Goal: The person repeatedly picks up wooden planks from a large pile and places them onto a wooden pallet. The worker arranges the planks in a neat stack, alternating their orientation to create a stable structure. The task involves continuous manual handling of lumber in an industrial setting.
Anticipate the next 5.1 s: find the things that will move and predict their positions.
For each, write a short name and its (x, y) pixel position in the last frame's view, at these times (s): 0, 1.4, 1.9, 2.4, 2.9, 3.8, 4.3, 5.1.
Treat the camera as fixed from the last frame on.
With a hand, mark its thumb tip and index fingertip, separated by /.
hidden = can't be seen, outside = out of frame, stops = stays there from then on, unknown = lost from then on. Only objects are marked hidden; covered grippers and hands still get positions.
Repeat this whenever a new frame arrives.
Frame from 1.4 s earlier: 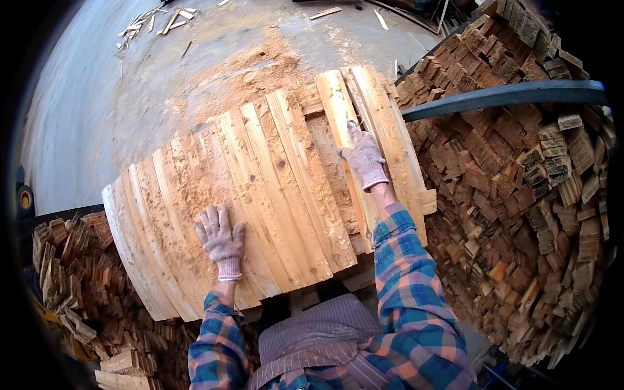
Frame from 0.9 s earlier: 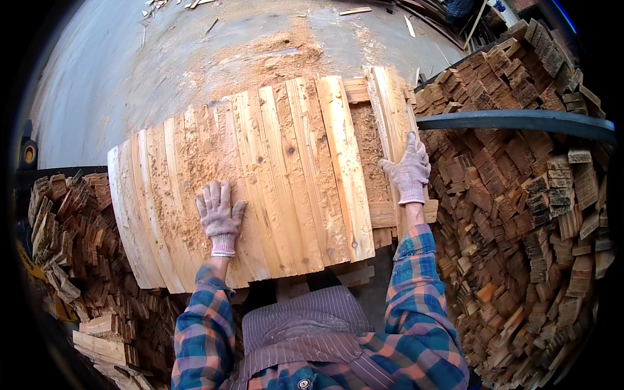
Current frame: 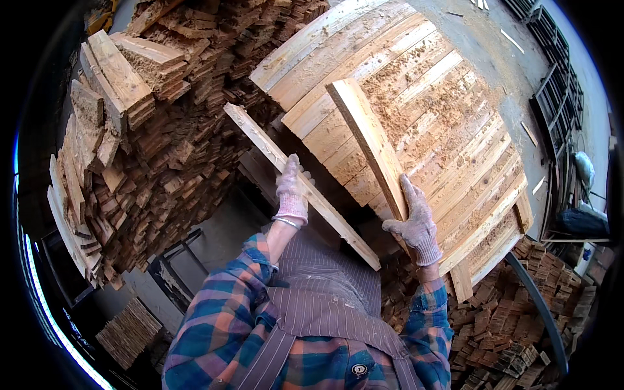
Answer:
flat wooden plank: (298, 183) (307, 173) (329, 128) (331, 128) (339, 112) stops
flat wooden plank: (373, 153) (323, 107) (404, 34) (424, 42) (429, 38) stops
bundle of wooden planks: (117, 78) (117, 78) (117, 78) (117, 78) (117, 78) (114, 73) (116, 91) (102, 79)
left hand: (292, 155)/(297, 164) (303, 163)/(316, 164) (367, 109)/(358, 78) (372, 114)/(364, 85) (343, 106)/(336, 81) (164, 107)/(177, 86) (143, 136)/(158, 127) (160, 122)/(173, 102)
right hand: (388, 225)/(405, 178) (337, 145)/(349, 110) (431, 91)/(442, 58) (436, 67)/(443, 45) (296, 73)/(304, 34) (131, 61)/(146, 46) (156, 106)/(174, 101) (197, 142)/(206, 98)

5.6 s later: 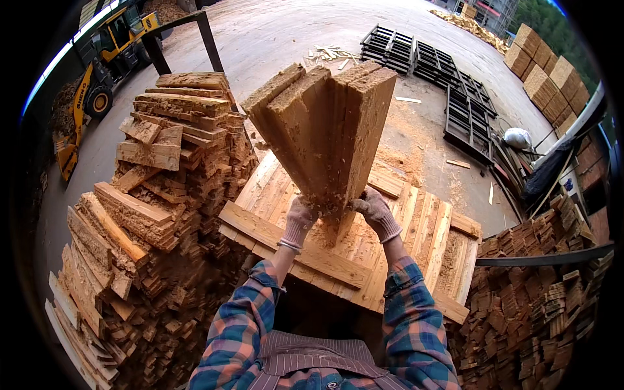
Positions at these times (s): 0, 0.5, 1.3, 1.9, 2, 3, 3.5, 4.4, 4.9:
bundle of wooden planks: (327, 151) (350, 182) (327, 217) (330, 211) stops
bundle of sawdusty planks: (135, 213) (135, 213) (135, 213) (111, 231) (122, 217) (153, 210) (158, 230) (203, 244) (412, 214)
left hand: (317, 205)/(316, 202) (322, 205)/(324, 193) (314, 221)/(302, 206) (152, 275)/(161, 261) (154, 266)/(165, 250) (193, 248)/(191, 238) (174, 265)/(178, 257) (173, 264)/(185, 252) (379, 258)/(380, 251)
right hand: (347, 197)/(342, 191) (347, 202)/(343, 199) (359, 217)/(359, 219) (140, 252)/(137, 231) (146, 244)/(142, 223) (182, 211)/(186, 211) (204, 245)/(209, 247) (214, 267)/(210, 228) (427, 263)/(427, 240)

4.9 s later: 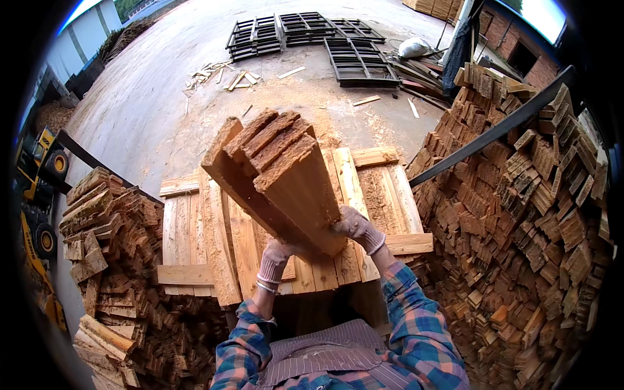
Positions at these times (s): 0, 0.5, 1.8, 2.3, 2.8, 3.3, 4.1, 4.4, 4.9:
bundle of sawdusty planks: (283, 190) (375, 201) (347, 217) stops
long brown plank: hidden hidden (284, 232) (281, 233) (291, 233) (210, 239) (212, 251) (214, 249) (272, 234)
thin wooden plank: hidden hidden (388, 195) (399, 194) (424, 265) (392, 286) (344, 159) stops
left hand: (286, 245)/(283, 238) (364, 213)/(370, 215) (275, 237)/(278, 238) (278, 238)/(275, 236) (286, 233)/(288, 234) (204, 250)/(210, 249) (202, 259)/(205, 260) (212, 255)/(208, 254) (244, 249)/(234, 237)
right hand: (320, 229)/(311, 205) (396, 209)/(392, 206) (382, 213)/(397, 187) (396, 205)/(411, 184) (403, 273)/(424, 263) (390, 281)/(401, 275) (354, 164)/(336, 153) (300, 195)/(300, 169) (268, 245)/(271, 211)

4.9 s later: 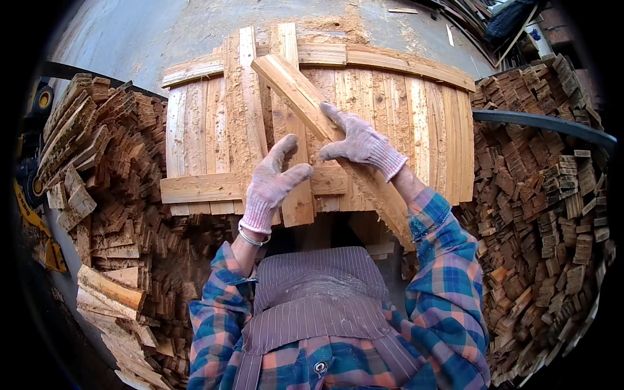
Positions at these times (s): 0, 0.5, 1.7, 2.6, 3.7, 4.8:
bundle of wooden planks: (265, 122) (254, 126) (437, 135) hidden hidden (437, 138)
long brown plank: (336, 141) (410, 182) (402, 177) stops
bundle of rough planks: hidden hidden (108, 321) (108, 321) (114, 334) (82, 268)
left hand: (295, 157)/(274, 138) (248, 148)/(219, 138) (438, 172)/(423, 145) (159, 346)/(160, 340) (132, 332)/(130, 324) (121, 283)/(119, 255)
right hand: (327, 155)/(332, 108) (408, 184)/(396, 172) (459, 152)/(463, 138) (146, 254)/(140, 242) (120, 317)/(119, 306) (199, 265)/(148, 224)

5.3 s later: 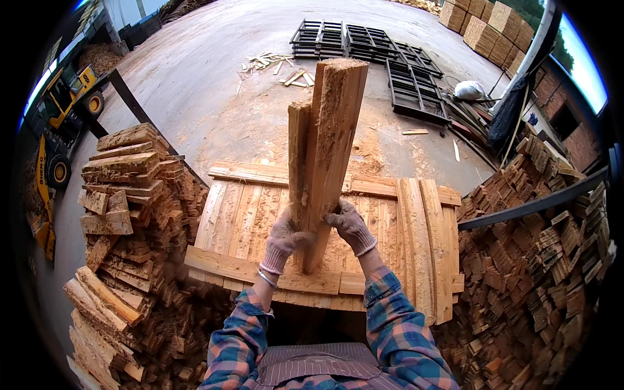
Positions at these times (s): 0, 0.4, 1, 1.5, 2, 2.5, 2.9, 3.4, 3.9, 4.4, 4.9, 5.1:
bundle of rough planks: (324, 161) (334, 158) (343, 186) (431, 227) (431, 236) stops
light wooden plank: hidden hidden hidden (229, 212) (217, 208) (208, 219) stops
left hand: (306, 231)/(303, 214) (313, 218)/(314, 205) (331, 235)/(335, 228) (214, 219)/(226, 222) (218, 232)/(195, 213) (222, 231)/(198, 218) (155, 354)/(160, 353) (135, 337)/(144, 336) (136, 330)/(136, 323) (128, 312)/(129, 311) (139, 317)/(139, 312) (134, 313)/(133, 308)
right hand: (319, 218)/(317, 200) (333, 210)/(330, 199) (370, 208)/(364, 200) (429, 246)/(435, 228) (303, 297)/(300, 268) (311, 293)/(304, 263) (198, 301)/(189, 276) (129, 313)/(119, 290) (125, 305)/(123, 291) (112, 294)/(110, 282) (135, 291)/(131, 277) (138, 283)/(136, 272)

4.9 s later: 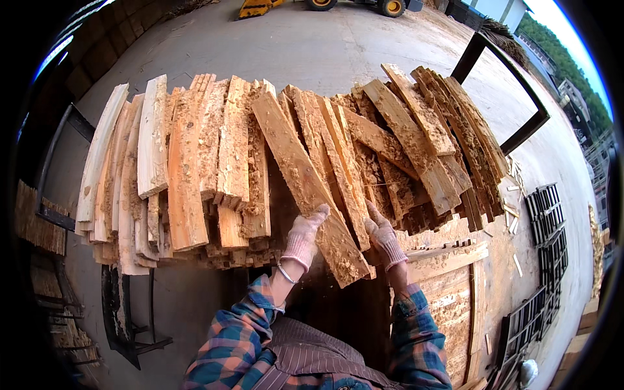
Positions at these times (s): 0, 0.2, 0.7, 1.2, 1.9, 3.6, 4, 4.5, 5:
bundle of sawdust-covered planks: (317, 180) (318, 182) (330, 222) (334, 228) (326, 233) (503, 325) (440, 327) (442, 320) (442, 320)
wide wooden plank: hidden hidden hidden hidden hidden hidden hidden (442, 297) (452, 262)
left hand: (317, 219)/(317, 211) (323, 215)/(324, 206) (324, 256)/(327, 251) (308, 241)/(317, 248) (299, 268)/(312, 262) (482, 329)/(490, 313) (443, 329)/(458, 299) (432, 309)/(441, 283) (431, 285)/(448, 259)
right hand: (361, 219)/(368, 200) (364, 212)/(368, 198) (373, 251)/(373, 241) (363, 244)/(372, 227) (365, 249)/(356, 245) (473, 348)/(482, 341) (439, 345)/(438, 341) (440, 369)/(441, 367) (438, 369)/(440, 368)

